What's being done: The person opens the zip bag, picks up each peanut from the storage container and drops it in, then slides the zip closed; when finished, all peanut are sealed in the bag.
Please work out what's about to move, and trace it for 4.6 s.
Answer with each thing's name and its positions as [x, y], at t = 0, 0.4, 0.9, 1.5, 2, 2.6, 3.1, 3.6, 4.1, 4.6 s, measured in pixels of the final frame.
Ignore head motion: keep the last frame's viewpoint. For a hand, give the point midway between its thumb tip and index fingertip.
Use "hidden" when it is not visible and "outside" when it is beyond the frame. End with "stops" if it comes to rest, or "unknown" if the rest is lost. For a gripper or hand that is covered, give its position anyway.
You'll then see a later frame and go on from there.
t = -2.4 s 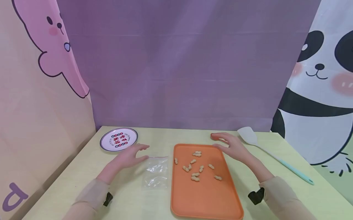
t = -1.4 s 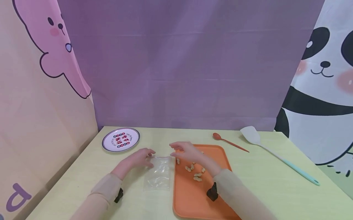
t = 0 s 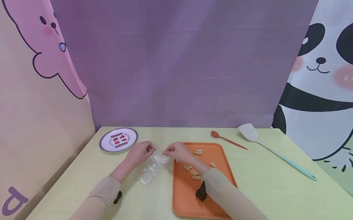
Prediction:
clear plastic zip bag: [154, 167] [154, 162] [157, 159] [159, 158] [160, 158] [160, 156] [159, 156] [159, 156] [160, 160] [160, 159]
left hand: [162, 148] [166, 148] [165, 150] [167, 149] [164, 147] [171, 148] [172, 150] stops
right hand: [170, 152] [170, 152] [172, 149] [172, 152] [177, 150] [174, 148] [173, 150] [177, 152] [193, 152] [212, 153]

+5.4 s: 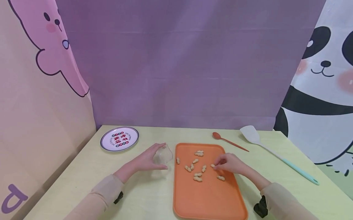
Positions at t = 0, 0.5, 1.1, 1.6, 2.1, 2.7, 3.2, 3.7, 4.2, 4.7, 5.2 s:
peanut in shell: [213, 166] [213, 167] [214, 167] [206, 156] [187, 152] [172, 156] [171, 155] hidden hidden hidden hidden
right hand: [220, 165] [219, 166] [220, 165] [212, 155] [193, 152] [178, 154] [177, 154] [188, 153] [204, 155] [220, 164] [225, 176]

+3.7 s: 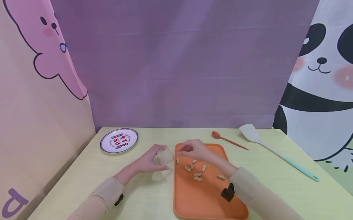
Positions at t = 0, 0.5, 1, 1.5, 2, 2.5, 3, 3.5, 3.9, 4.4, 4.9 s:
peanut in shell: [221, 177] [221, 177] [221, 177] [220, 177] [216, 175] [217, 176] [217, 176] [207, 165] [190, 155] [172, 155] [170, 156]
right hand: [188, 152] [204, 154] [220, 163] [225, 175] [221, 172] [223, 174] [223, 173] [213, 163] [196, 155] [180, 155] [177, 153]

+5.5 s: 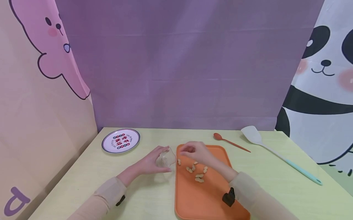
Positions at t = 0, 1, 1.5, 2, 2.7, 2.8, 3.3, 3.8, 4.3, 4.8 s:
peanut in shell: [205, 169] [205, 169] [205, 171] [210, 175] [210, 175] [210, 175] [211, 174] [203, 164] [184, 158] [174, 159]
right hand: [186, 152] [211, 163] [212, 170] [216, 172] [217, 173] [218, 173] [218, 171] [209, 163] [191, 158] [184, 159]

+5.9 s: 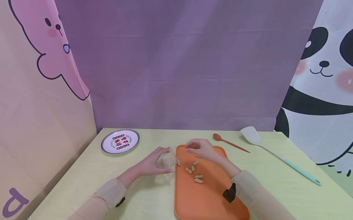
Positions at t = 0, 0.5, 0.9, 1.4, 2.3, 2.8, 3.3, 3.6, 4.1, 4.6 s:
peanut in shell: [201, 153] [201, 153] [201, 153] [201, 154] [201, 155] [204, 152] [194, 151] [185, 152] [174, 157] [172, 158]
right hand: [191, 148] [201, 145] [205, 147] [207, 152] [208, 154] [210, 150] [200, 150] [192, 153] [181, 157] [179, 157]

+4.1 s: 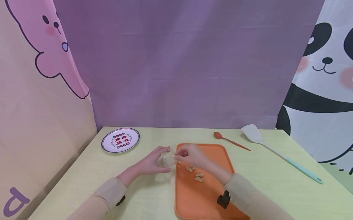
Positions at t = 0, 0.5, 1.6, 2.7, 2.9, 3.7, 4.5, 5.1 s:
peanut in shell: [200, 155] [200, 155] [200, 155] [198, 157] [198, 157] [199, 157] [192, 154] [175, 157]
right hand: [181, 156] [179, 156] [199, 145] [204, 156] [204, 155] [205, 155] [199, 153] [186, 158]

